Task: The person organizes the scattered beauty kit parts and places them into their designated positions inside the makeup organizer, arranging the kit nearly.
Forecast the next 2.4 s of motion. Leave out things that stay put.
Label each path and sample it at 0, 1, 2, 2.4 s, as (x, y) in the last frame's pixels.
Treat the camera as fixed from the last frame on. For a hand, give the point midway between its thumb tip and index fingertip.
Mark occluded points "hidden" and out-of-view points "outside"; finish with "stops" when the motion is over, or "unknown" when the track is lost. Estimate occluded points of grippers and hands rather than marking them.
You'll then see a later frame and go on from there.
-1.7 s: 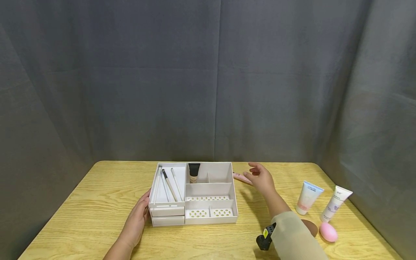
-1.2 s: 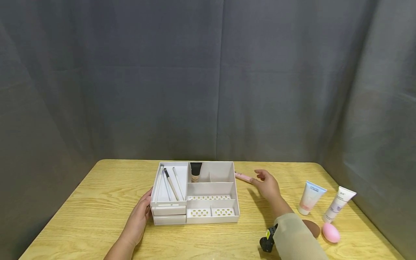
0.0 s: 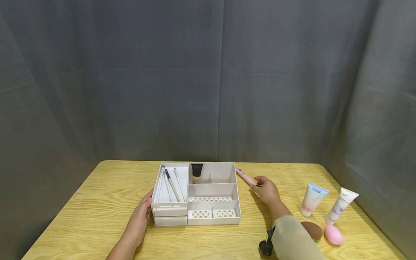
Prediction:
slim pink tube with black cap: (248, 178) (247, 175) (250, 162) (246, 157)
right hand: (251, 179) (252, 177) (249, 168) (244, 160)

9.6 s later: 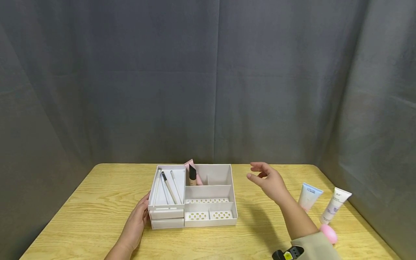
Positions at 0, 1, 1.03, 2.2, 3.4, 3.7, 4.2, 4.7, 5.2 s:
wide white tube with blue and pink bands: (308, 198) (308, 198) (308, 198) (306, 200) (301, 200) (297, 198) (286, 191) (272, 184) (260, 176)
right hand: (247, 168) (293, 169) (294, 169) (301, 181) (297, 183) (294, 180) (282, 173) (269, 167) (257, 160)

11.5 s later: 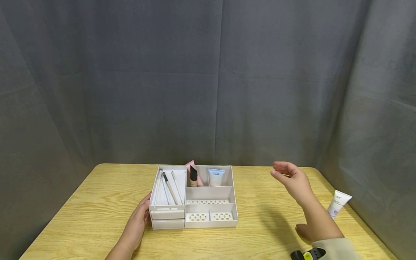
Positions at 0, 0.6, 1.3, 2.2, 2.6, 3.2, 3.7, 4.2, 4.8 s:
white tube with purple label: (335, 207) (335, 207) (335, 207) (334, 209) (334, 208) (334, 208) (332, 202) (321, 192) (295, 176)
right hand: (269, 165) (294, 169) (323, 175) (333, 186) (331, 189) (330, 190) (328, 184) (318, 174) (294, 159)

